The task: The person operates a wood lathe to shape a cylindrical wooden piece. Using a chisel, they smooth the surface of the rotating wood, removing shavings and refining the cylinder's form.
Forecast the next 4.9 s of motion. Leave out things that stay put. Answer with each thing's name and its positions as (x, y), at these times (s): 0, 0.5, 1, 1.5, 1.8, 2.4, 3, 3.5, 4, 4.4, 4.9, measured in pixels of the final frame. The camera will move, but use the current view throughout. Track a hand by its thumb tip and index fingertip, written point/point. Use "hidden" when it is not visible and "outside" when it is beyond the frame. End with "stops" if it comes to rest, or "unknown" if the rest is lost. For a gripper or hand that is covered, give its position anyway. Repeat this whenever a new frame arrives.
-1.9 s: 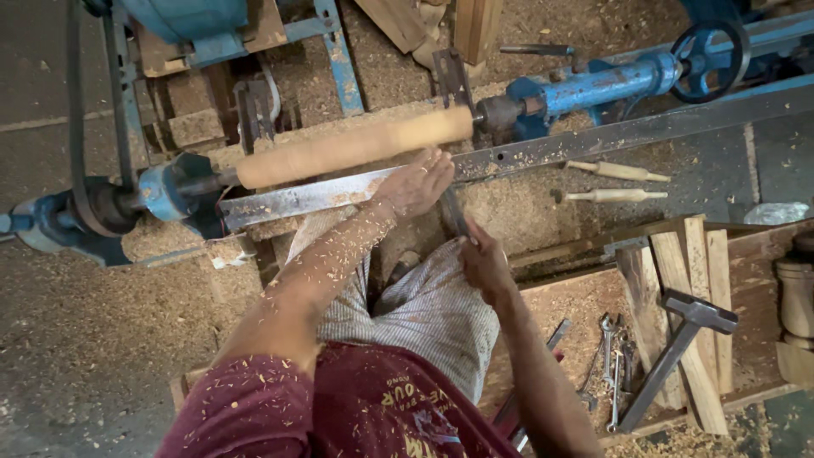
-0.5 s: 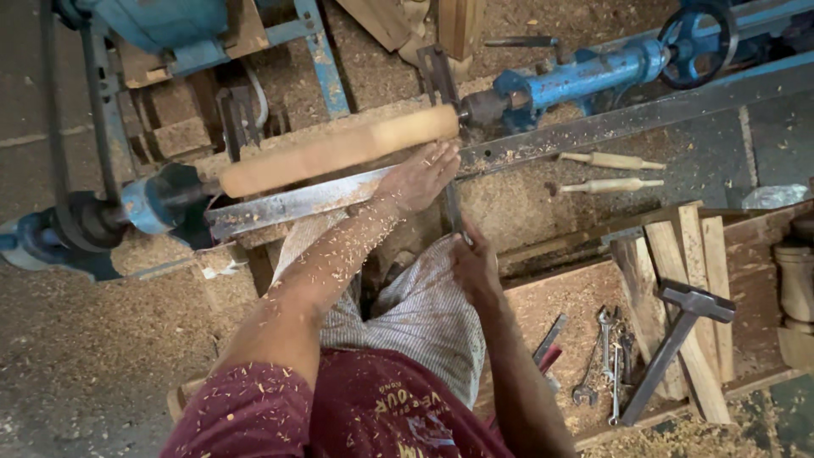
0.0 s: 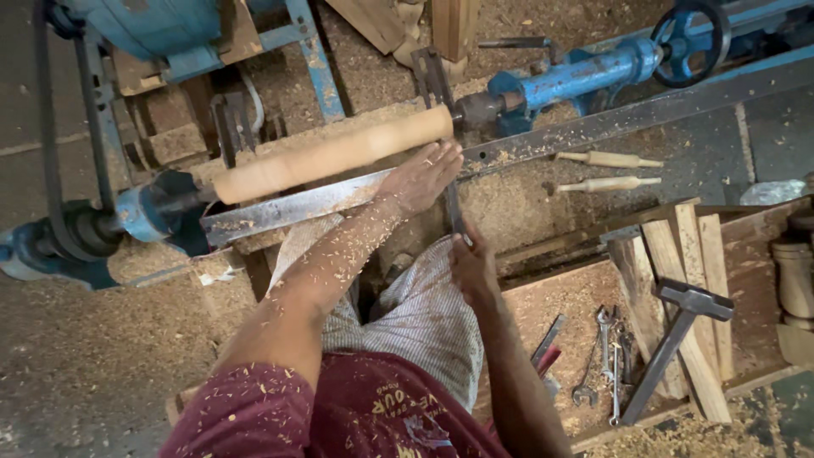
long steel turning chisel: (457, 216) (457, 215) (443, 225) (423, 229) (412, 232) (393, 237) (407, 233) (408, 233) (404, 237) (418, 232) (403, 234)
left hand: (440, 181)/(458, 157) (445, 179)/(463, 153) (420, 194)/(433, 171) (395, 204)/(409, 180) (383, 206)/(399, 182) (367, 213)/(379, 190) (388, 204)/(404, 176) (386, 204)/(397, 180) (378, 212)/(389, 184) (400, 204)/(415, 178) (381, 205)/(397, 183)
right hand: (455, 236)/(456, 215) (453, 234)/(454, 210) (446, 248)/(448, 221) (428, 256)/(428, 229) (419, 258)/(420, 232) (405, 264)/(402, 237) (410, 261)/(413, 236) (413, 260)/(416, 234) (409, 261)/(406, 236) (419, 260)/(422, 236) (407, 261)/(406, 234)

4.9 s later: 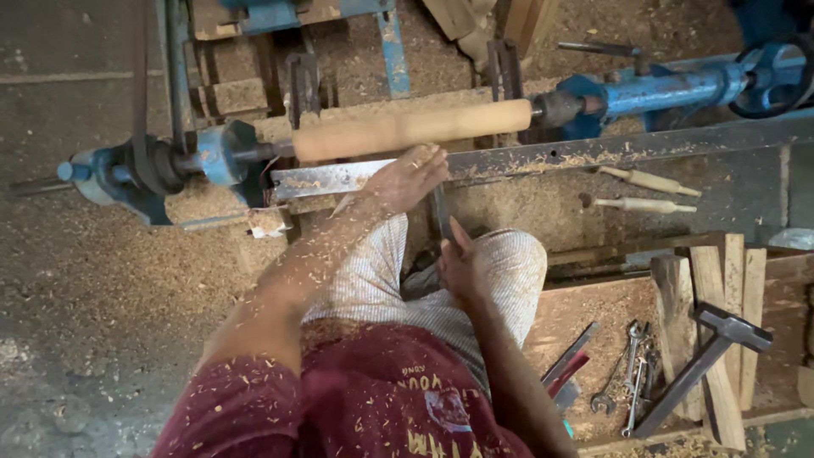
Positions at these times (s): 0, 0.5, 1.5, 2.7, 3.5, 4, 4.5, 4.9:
long steel turning chisel: (444, 218) (433, 221) (428, 224) (414, 230) (377, 232) (370, 237) (362, 235) (358, 237)
left hand: (424, 187)/(444, 168) (408, 193)/(423, 169) (410, 187)/(426, 164) (401, 204)/(420, 181) (351, 210)/(365, 184) (345, 205)/(356, 186) (340, 207)/(351, 188) (344, 205)/(363, 187)
right hand: (447, 244)/(448, 218) (436, 247)/(439, 224) (428, 246)/(432, 225) (413, 247)/(423, 226) (379, 261)/(380, 233) (374, 264)/(375, 239) (370, 262)/(375, 238) (354, 267)/(367, 240)

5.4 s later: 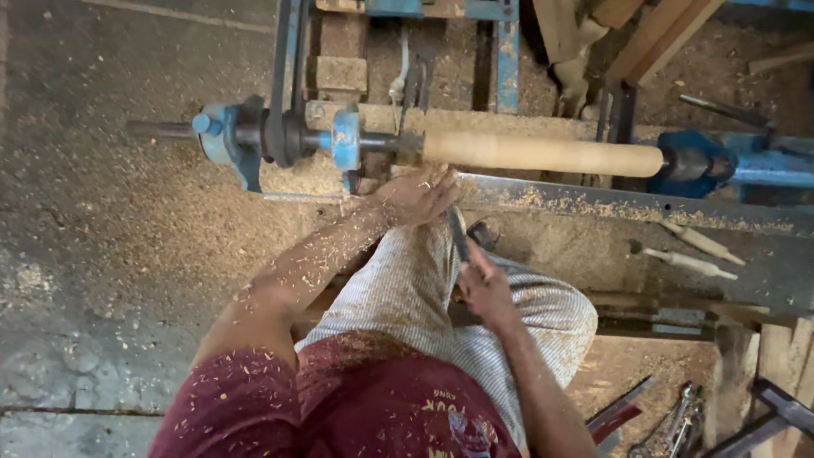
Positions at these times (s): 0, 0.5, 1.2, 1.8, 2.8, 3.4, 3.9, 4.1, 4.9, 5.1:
long steel turning chisel: (458, 233) (463, 237) (460, 240) (466, 235) (466, 237) (467, 247) (466, 240) (466, 242) (474, 236) (481, 238)
left hand: (441, 207)/(451, 187) (444, 202)/(468, 185) (443, 211)/(462, 189) (442, 200)/(455, 184) (460, 201)/(491, 191) (448, 206)/(473, 197) (445, 211)/(467, 194) (457, 193)/(487, 188) (456, 213)/(478, 195) (454, 206)/(472, 188)
right hand: (463, 267)/(465, 242) (462, 267)/(466, 243) (458, 272)/(461, 245) (473, 265)/(474, 240) (454, 265)/(464, 242) (470, 279)/(475, 253) (464, 273)/(468, 250) (458, 274)/(463, 251) (475, 265)/(477, 244) (487, 264)/(489, 245)

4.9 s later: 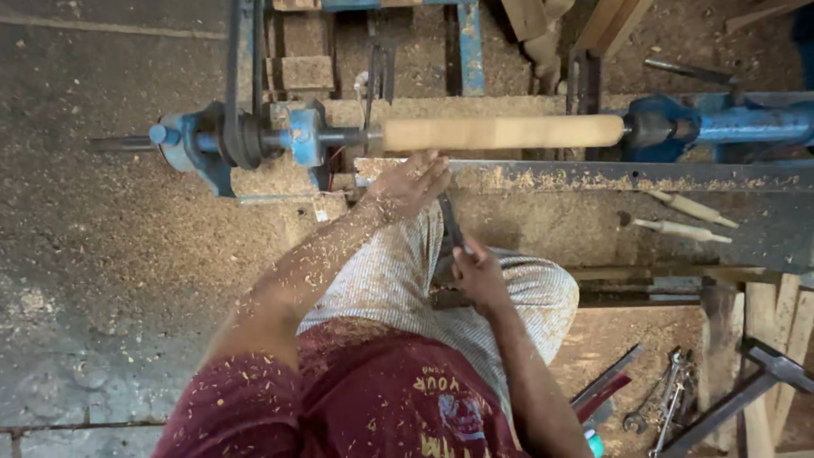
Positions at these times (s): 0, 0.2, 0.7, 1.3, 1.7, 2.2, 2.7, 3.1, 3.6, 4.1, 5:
long steel turning chisel: (452, 224) (460, 225) (460, 226) (461, 230) (473, 229) (526, 226) (535, 223) (531, 225) (543, 238) (456, 242) (450, 236)
left hand: (430, 203)/(449, 182) (429, 196)/(444, 176) (439, 196)/(464, 175) (441, 197)/(472, 180) (450, 195)/(470, 178) (352, 224)/(353, 211) (299, 290)/(295, 287) (292, 283)/(288, 287) (493, 221)/(504, 179) (411, 179)/(390, 137) (426, 212)/(449, 193)
right hand: (456, 252)/(457, 232) (469, 251)/(470, 232) (457, 258)/(465, 237) (456, 261)/(463, 238) (480, 256)/(480, 236) (518, 260)/(519, 252) (521, 250)/(519, 245) (520, 251)/(519, 248) (523, 271)/(528, 254) (452, 275)/(461, 250) (448, 275)/(456, 248)

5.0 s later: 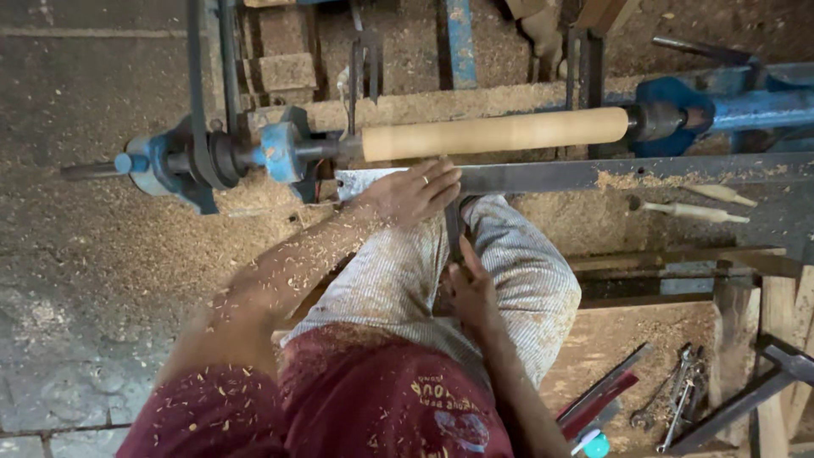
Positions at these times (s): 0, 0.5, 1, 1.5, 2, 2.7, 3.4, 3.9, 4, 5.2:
long steel turning chisel: (454, 229) (476, 224) (469, 225) (483, 227) (482, 226) (454, 228) (458, 223) (446, 226) (445, 223) (429, 223)
left hand: (428, 205)/(452, 184) (454, 194)/(476, 173) (463, 191)/(491, 170) (459, 188)/(471, 169) (468, 191)/(494, 168) (434, 190)/(459, 169) (434, 187)/(446, 167) (436, 193)/(460, 169) (434, 192)/(459, 166) (412, 191)/(434, 171)
right hand: (454, 270)/(461, 241) (480, 257)/(484, 232) (460, 256)/(470, 229) (491, 256)/(491, 229) (479, 257)/(487, 231) (452, 256)/(457, 227) (466, 251)/(466, 226) (440, 260)/(451, 231) (438, 255)/(450, 227) (429, 259)/(436, 231)

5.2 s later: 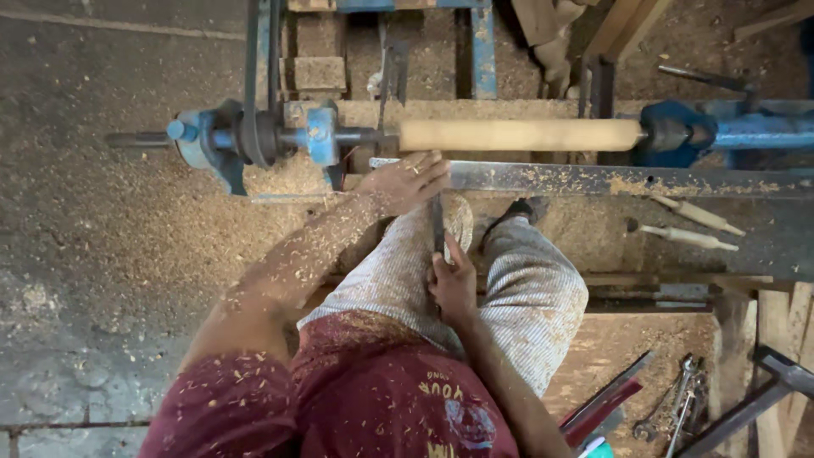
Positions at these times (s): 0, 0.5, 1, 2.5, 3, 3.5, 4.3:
long steel turning chisel: (438, 225) (453, 230) (458, 223) (504, 231) (510, 228) (506, 226) (532, 234)
left hand: (423, 193)/(447, 175) (433, 191)/(435, 172) (426, 181)/(429, 170) (486, 199)/(503, 177) (495, 196)/(512, 175) (505, 193)/(528, 173) (506, 196)/(526, 177)
right hand: (436, 260)/(444, 235) (465, 263)/(466, 238) (476, 252)/(474, 227) (513, 264)/(513, 239) (515, 259)/(516, 237) (501, 253)/(505, 230) (535, 259)/(535, 238)

